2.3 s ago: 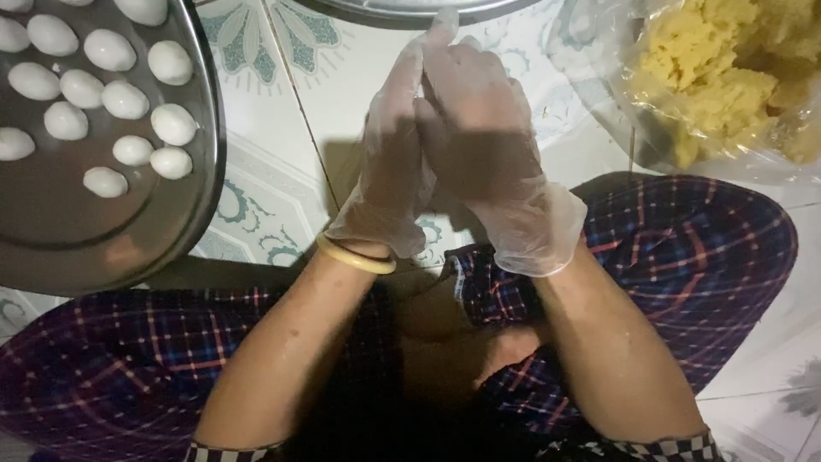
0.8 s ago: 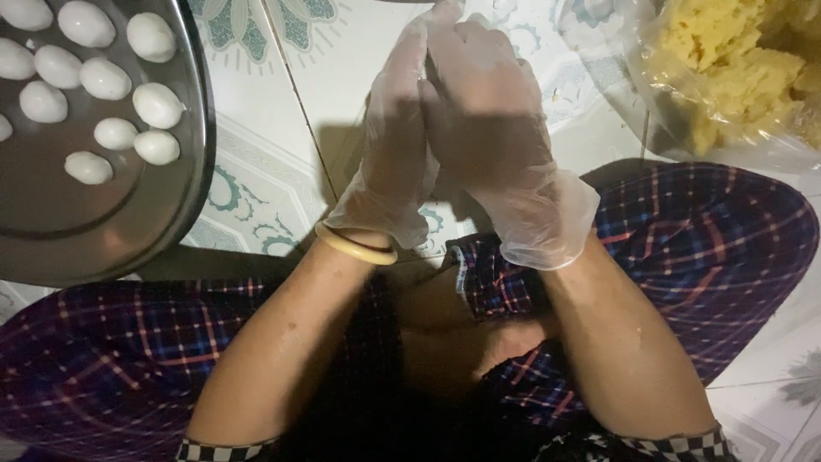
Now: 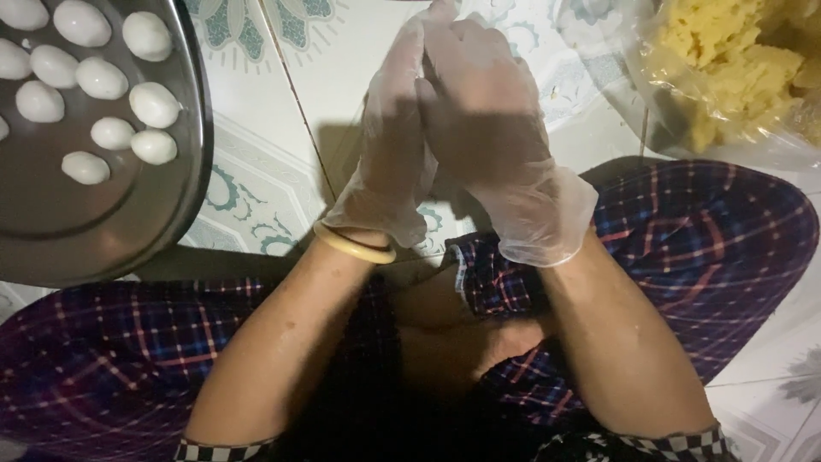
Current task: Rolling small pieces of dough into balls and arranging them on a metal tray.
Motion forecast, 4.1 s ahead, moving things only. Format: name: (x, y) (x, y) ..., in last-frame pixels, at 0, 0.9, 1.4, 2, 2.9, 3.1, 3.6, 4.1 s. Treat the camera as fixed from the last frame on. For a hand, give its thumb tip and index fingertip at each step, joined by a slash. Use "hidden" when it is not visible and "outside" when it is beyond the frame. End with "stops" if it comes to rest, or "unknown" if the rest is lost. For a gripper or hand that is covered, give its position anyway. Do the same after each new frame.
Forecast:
left hand: (416, 34)/(458, 2) (411, 36)/(459, 11) (420, 44)/(463, 10) (413, 40)/(467, 20) (428, 68)/(426, 21) (428, 65)/(433, 10) (447, 65)/(438, 11) (423, 56)/(453, 14)
right hand: (430, 74)/(424, 38) (433, 71)/(426, 48) (430, 68)/(425, 44) (429, 77)/(422, 44) (409, 81)/(418, 31) (423, 82)/(419, 49) stops

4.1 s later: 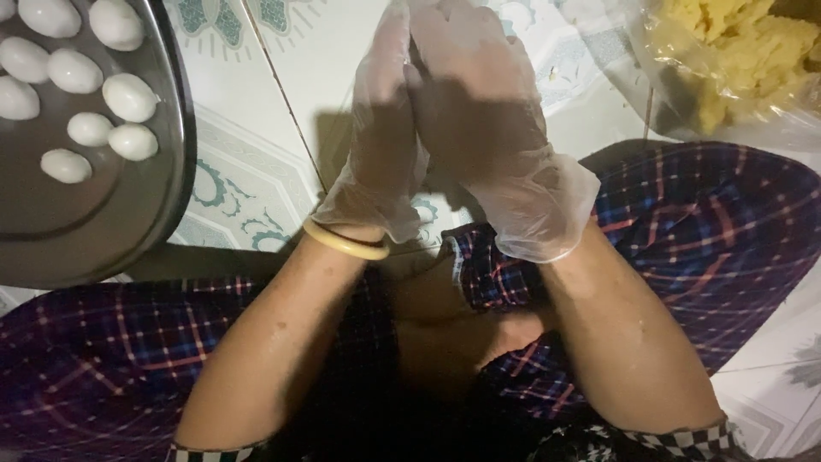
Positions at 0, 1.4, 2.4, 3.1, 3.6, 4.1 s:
white dough ball with yellow filling: hidden hidden (420, 26) (424, 18) outside outside
left hand: (410, 37)/outside (407, 9)/outside (412, 5)/outside outside outside (488, 25)/outside
right hand: (410, 65)/(406, 25) (418, 39)/(409, 17) (419, 35)/outside (415, 0)/outside outside/(526, 9) outside

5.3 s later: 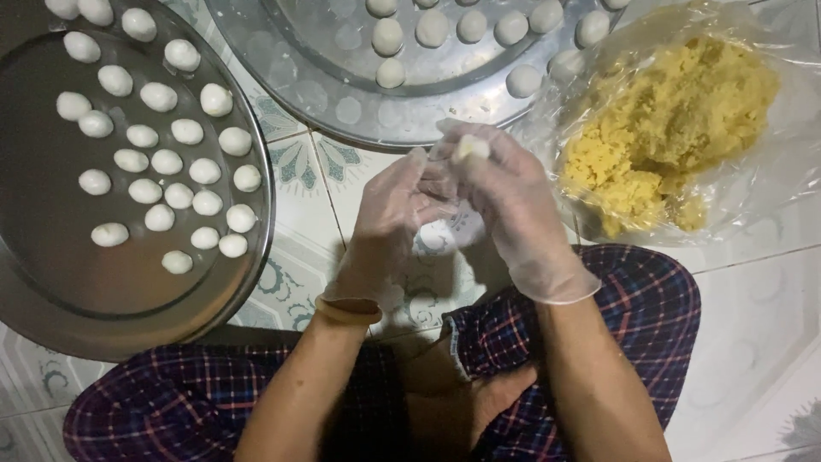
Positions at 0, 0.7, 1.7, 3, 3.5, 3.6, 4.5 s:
white dough ball with yellow filling: (471, 150) hidden hidden hidden (482, 210) (486, 206) (402, 170)
left hand: (436, 163)/(445, 156) (410, 153)/(430, 154) (391, 152)/(338, 84) (431, 198)/(410, 158) (455, 191)/(484, 127) (450, 206)/(498, 147) (428, 188)/(419, 164)
right hand: (456, 157)/(443, 132) (496, 127)/(501, 174) (426, 196)/(396, 135) (457, 228)/(422, 104) (608, 120)/(547, 57) (619, 110)/(563, 49) (437, 63)/(434, 39)

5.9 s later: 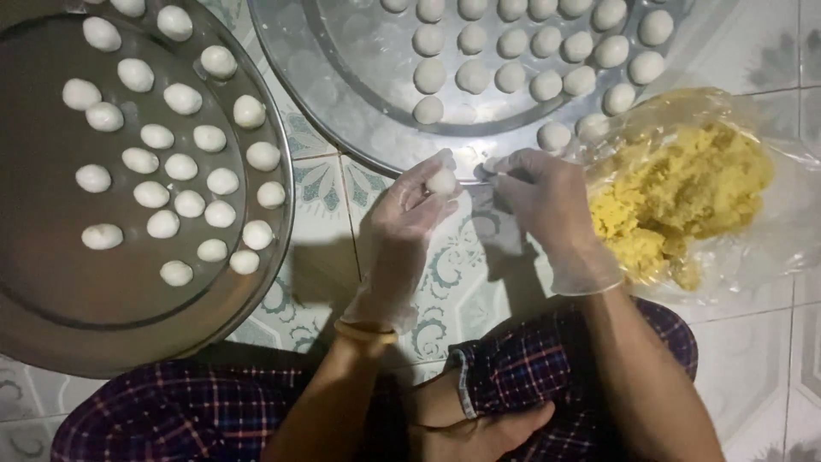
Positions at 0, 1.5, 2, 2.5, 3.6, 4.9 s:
white dough ball with yellow filling: (441, 182) (460, 208) (462, 213) (460, 213) (457, 219) (462, 214)
small pinch of white dough: (493, 166) (478, 213) hidden hidden hidden hidden
left hand: (451, 201)/(440, 162) (462, 219)/(461, 179) (458, 222)/(460, 185) (460, 221)/(461, 191) (457, 209)/(460, 189) (452, 217)/(460, 178)
right hand: (497, 189)/(496, 179) (468, 217)/(473, 204) (466, 215)/(470, 211) (459, 211)/(459, 211) (465, 216)/(460, 218) (472, 210)/(462, 219)

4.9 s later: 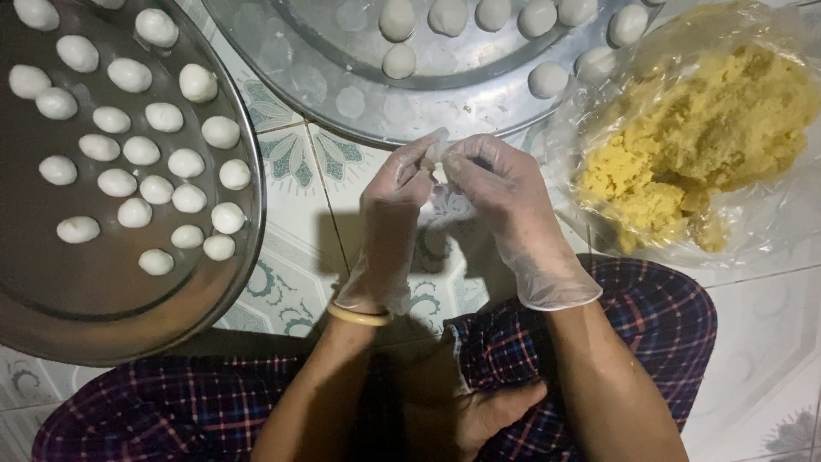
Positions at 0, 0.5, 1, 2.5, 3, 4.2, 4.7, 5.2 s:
left hand: (429, 176)/(436, 131) (437, 178)/(438, 140) (437, 170)/(439, 143) (442, 171)/(443, 147) stops

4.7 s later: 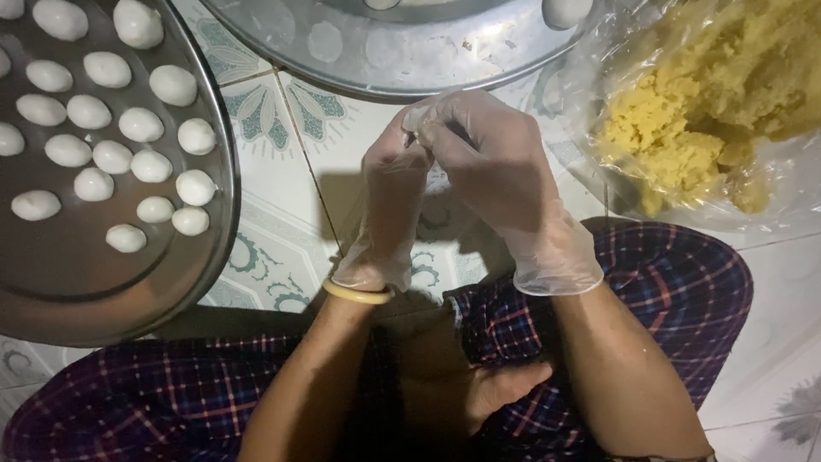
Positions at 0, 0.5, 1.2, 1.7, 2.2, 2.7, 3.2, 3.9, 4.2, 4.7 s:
white dough ball with yellow filling: (419, 136) (420, 137) (426, 137) (425, 132) (439, 116) (432, 129) (419, 127) (419, 128) (428, 129) (435, 130)
small pinch of white dough: hidden hidden hidden hidden hidden (456, 104) (465, 110) (467, 126) (441, 139) hidden
left hand: (433, 140)/(442, 107) (435, 139)/(443, 110) (432, 146)/(448, 127) (425, 152)/(442, 124) (429, 138)/(434, 125) (432, 139)/(437, 96) (448, 147)/(423, 123) (402, 118)/(416, 88) (424, 127)/(429, 92) (425, 135)/(442, 101)
right hand: (437, 125)/(424, 151) (437, 125)/(421, 148) (442, 117)/(434, 148) (435, 120)/(430, 143) (450, 104)/(437, 122) (468, 112)/(452, 110) (453, 119)/(453, 99) (446, 123)/(442, 120) (420, 140)/(431, 135) (441, 131)/(438, 134)

